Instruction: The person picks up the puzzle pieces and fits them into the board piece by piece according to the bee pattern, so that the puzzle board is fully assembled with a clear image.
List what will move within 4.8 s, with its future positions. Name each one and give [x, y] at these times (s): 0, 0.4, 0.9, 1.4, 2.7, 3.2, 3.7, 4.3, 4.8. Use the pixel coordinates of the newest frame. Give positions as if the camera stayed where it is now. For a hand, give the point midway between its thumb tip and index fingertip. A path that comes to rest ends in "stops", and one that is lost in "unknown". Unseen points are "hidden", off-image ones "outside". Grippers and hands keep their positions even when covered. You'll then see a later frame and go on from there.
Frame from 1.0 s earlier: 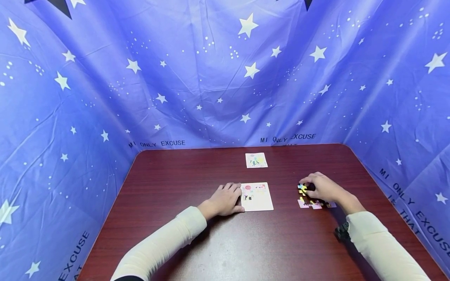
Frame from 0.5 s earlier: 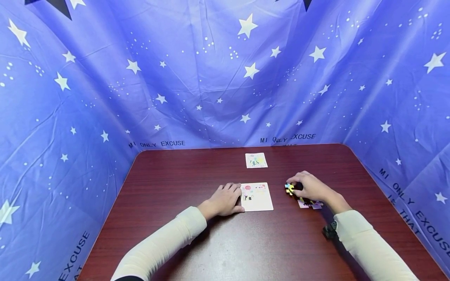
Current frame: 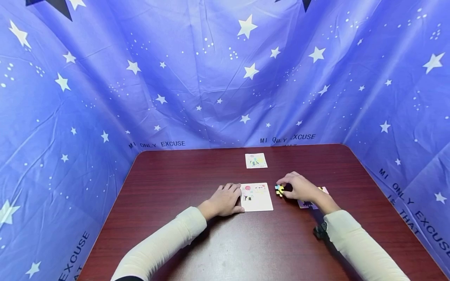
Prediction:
blue and yellow puzzle piece: [279, 190] [272, 192] [262, 195] [256, 196] stops
right hand: [284, 190] [276, 192] [266, 195] [260, 197] [259, 197] [267, 190] [282, 186] [300, 183] [313, 183]

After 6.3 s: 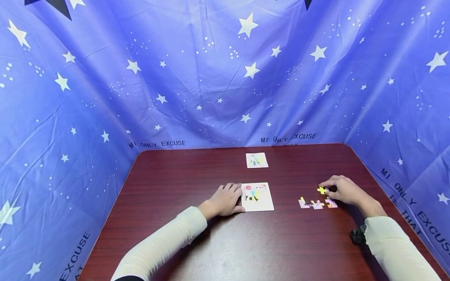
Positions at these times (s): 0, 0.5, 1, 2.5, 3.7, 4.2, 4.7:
yellow puzzle piece: [322, 190] [312, 189] [297, 189] [263, 195] stops
right hand: [327, 191] [318, 189] [301, 190] [268, 196] stops

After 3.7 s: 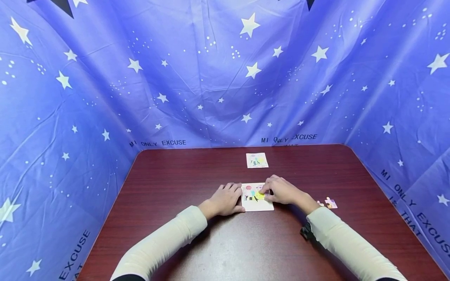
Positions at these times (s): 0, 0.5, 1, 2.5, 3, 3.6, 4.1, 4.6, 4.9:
pink corner puzzle piece with yellow tab: [304, 204] [304, 204] [304, 204] [304, 204] [304, 204] [302, 202] [298, 200] [285, 200] [278, 200]
right hand: [266, 197] [266, 197] [268, 194] [309, 197] [307, 203] [306, 204] [301, 201] [289, 201] [280, 201]

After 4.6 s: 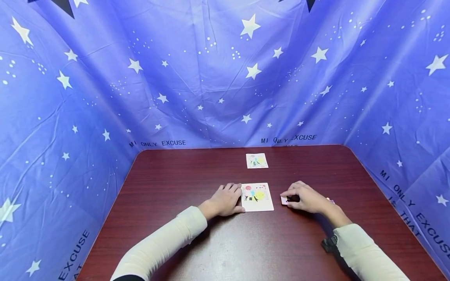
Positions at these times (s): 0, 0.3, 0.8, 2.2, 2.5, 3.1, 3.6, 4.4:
pink corner puzzle piece with yellow tab: [285, 200] [278, 200] [264, 202] [248, 203] stops
right hand: [288, 201] [280, 201] [267, 204] [251, 206] [251, 205] [251, 203] [251, 205] [262, 195]

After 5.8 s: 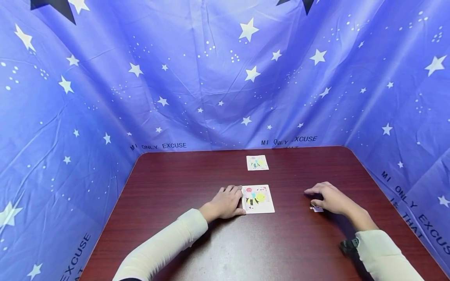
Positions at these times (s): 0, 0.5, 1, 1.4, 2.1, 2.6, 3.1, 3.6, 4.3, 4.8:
pink edge puzzle piece: [317, 208] [317, 208] [317, 208] [317, 207] [305, 202] [289, 200] [276, 202] [266, 204] [258, 205] [257, 205]
right hand: [313, 198] [320, 205] [320, 209] [321, 209] [309, 204] [293, 202] [278, 203] [267, 206] [260, 208] [259, 207]

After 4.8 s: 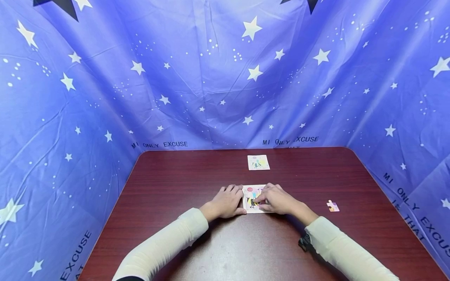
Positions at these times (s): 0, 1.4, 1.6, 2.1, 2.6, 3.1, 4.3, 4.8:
pink and orange corner puzzle piece: [333, 206] [333, 206] [333, 206] [333, 206] [333, 206] [333, 207] [314, 202] [301, 201]
right hand: [260, 207] [293, 197] [303, 196] [324, 196] [336, 204] [336, 207] [317, 202] [303, 201]

